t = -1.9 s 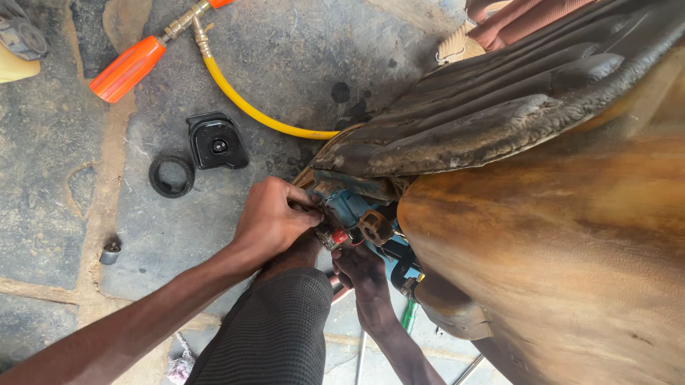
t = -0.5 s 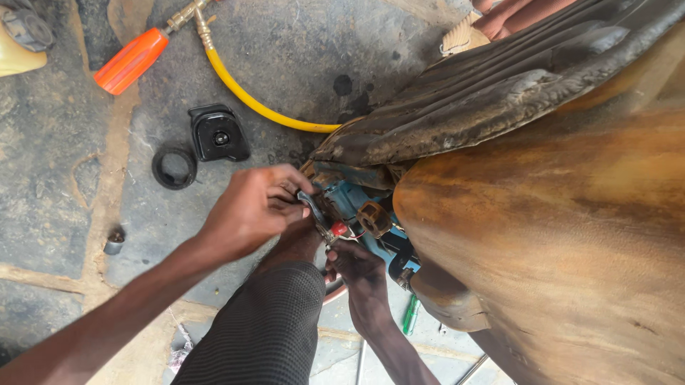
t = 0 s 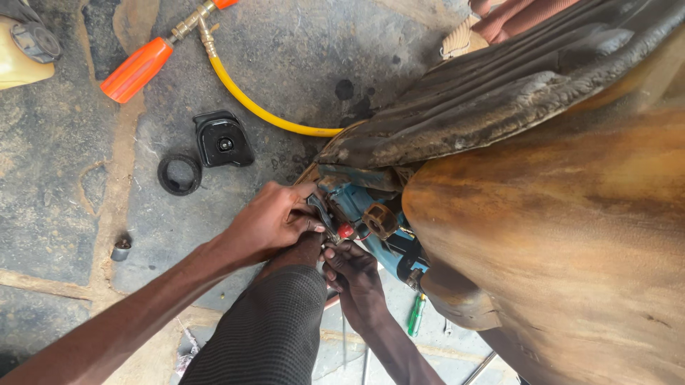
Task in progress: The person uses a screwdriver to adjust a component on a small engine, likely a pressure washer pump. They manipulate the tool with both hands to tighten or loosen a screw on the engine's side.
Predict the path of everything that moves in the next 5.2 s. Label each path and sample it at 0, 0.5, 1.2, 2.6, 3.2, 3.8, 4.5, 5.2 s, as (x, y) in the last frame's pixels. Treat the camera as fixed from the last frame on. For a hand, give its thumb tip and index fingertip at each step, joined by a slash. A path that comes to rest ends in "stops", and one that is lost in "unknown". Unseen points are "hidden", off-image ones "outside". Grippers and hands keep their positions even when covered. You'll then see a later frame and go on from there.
left hand: (314, 221)/(330, 204) (317, 233)/(319, 191) (324, 236)/(332, 196) (306, 206)/(316, 195) (300, 218)/(302, 212) (310, 244)/(318, 231) (312, 228)/(314, 211) (312, 232)/(316, 217)
right hand: (330, 253)/(328, 250) (329, 254)/(324, 248) (339, 259)/(326, 253) (338, 270)/(338, 257) (336, 276)/(339, 259) (326, 255)/(318, 250) (343, 253)/(334, 247) (340, 251)/(333, 246)

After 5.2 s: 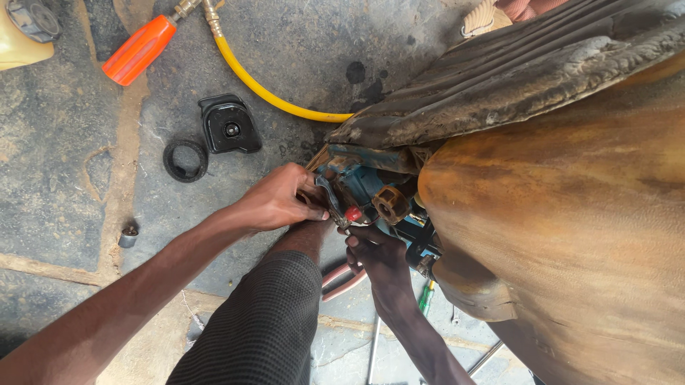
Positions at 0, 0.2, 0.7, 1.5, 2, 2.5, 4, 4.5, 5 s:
left hand: (323, 219)/(327, 204) (323, 219)/(331, 203) (324, 203)/(328, 190) (318, 200)/(322, 184) (334, 199)/(323, 188) (337, 198)/(323, 189) (322, 187)/(318, 179) (324, 193)/(320, 183) (326, 192)/(316, 179)

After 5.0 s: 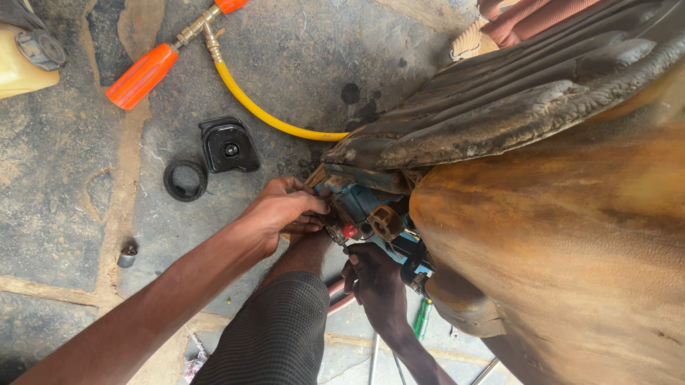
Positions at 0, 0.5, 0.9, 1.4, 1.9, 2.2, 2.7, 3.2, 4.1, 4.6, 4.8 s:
left hand: (323, 209)/(313, 196) (320, 207)/(314, 191) (324, 212)/(316, 193) (320, 208)/(316, 194) (321, 208)/(312, 196) (321, 213)/(314, 197) (320, 210)/(315, 201) (322, 213)/(318, 201) (301, 222)/(311, 212) (314, 238)/(320, 213) (312, 239)/(316, 214)

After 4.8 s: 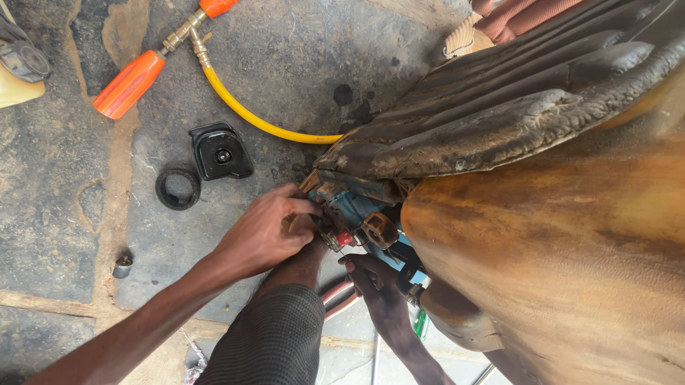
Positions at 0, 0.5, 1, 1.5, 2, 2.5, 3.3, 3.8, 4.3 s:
left hand: (307, 242)/(312, 217) (307, 248)/(318, 221) (309, 250)/(310, 231) (308, 245)/(317, 221) (307, 245)/(321, 213) (304, 246)/(315, 213) (320, 246)/(319, 217) (313, 229)/(309, 205) (312, 218)/(302, 199)

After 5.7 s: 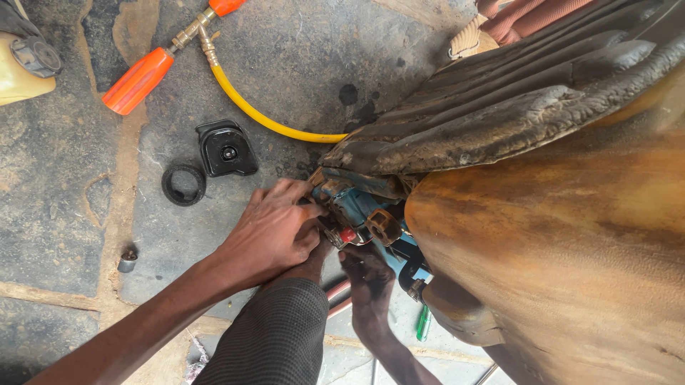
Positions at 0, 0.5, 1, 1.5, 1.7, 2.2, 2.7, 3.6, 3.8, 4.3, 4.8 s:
left hand: (316, 239)/(321, 214) (314, 240)/(318, 212) (329, 222)/(315, 204) (327, 216)/(324, 209) (323, 221)/(323, 211) (316, 236)/(317, 214) (310, 223)/(319, 218) (313, 237)/(326, 214) (312, 237)/(322, 217) (316, 235)/(319, 215) (315, 232)/(318, 217)

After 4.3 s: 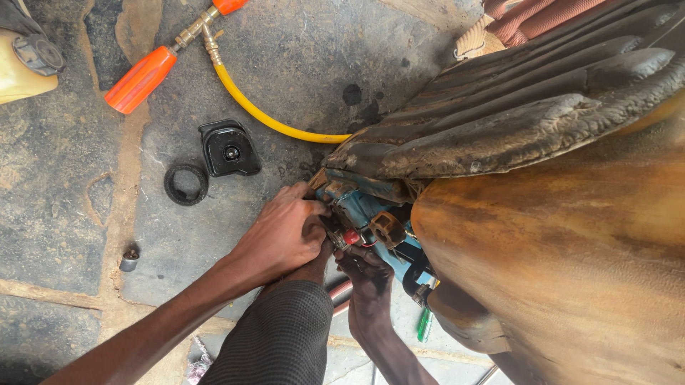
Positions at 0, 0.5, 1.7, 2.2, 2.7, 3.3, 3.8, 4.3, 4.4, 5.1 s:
left hand: (318, 236)/(321, 216) (317, 233)/(320, 217) (313, 232)/(323, 219) (314, 238)/(317, 222) (311, 246)/(321, 223) (319, 235)/(326, 218) (317, 214)/(312, 199) (324, 218)/(316, 199) stops

